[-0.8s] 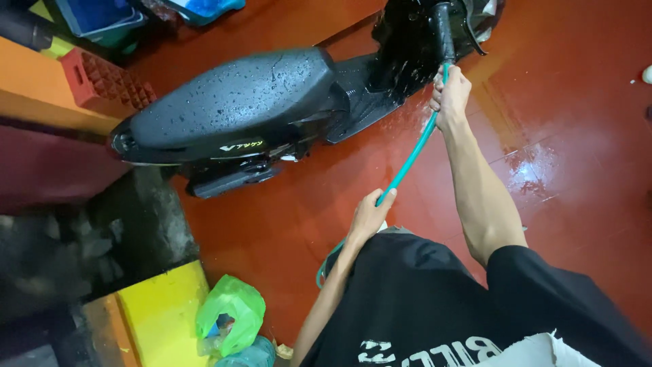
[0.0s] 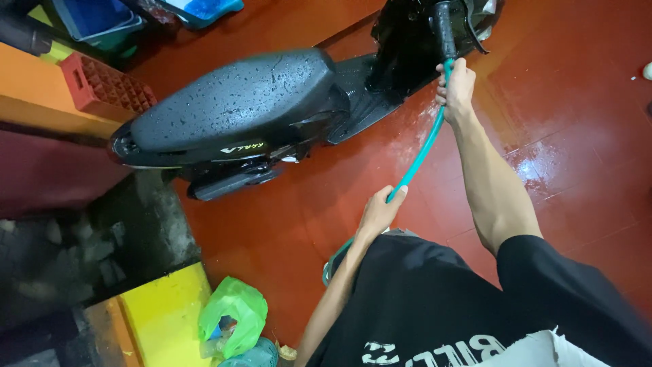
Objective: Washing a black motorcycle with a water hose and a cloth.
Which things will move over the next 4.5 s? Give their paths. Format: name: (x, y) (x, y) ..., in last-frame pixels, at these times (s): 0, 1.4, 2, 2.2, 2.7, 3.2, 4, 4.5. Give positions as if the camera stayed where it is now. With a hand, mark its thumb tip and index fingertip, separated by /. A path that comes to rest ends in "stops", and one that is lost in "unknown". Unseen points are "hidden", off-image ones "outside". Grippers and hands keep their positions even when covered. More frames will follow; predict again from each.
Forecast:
teal water hose: (423, 153) (430, 98) (410, 29) (413, 13) outside outside outside outside
left hand: (403, 189)/(393, 208) (403, 132)/(394, 150) (378, 62)/(371, 81) (381, 47)/(372, 66) (383, 22)/(376, 44) outside/(384, 19) outside/(396, 18) outside/(404, 23)
right hand: (458, 61)/(440, 66) (471, 1)/outside outside outside outside outside outside outside

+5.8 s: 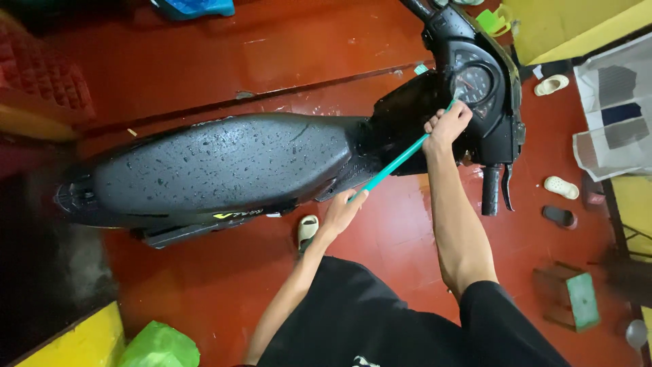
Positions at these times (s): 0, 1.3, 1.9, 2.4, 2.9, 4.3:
teal water hose: (395, 163) (313, 234) (264, 317) outside outside outside
left hand: (369, 193)/(359, 209) (291, 272)/(287, 281) outside outside outside outside
right hand: (460, 102)/(460, 100) (291, 156)/(290, 167) (225, 238)/(225, 244) (210, 281)/(211, 288) (194, 315)/(194, 321) outside

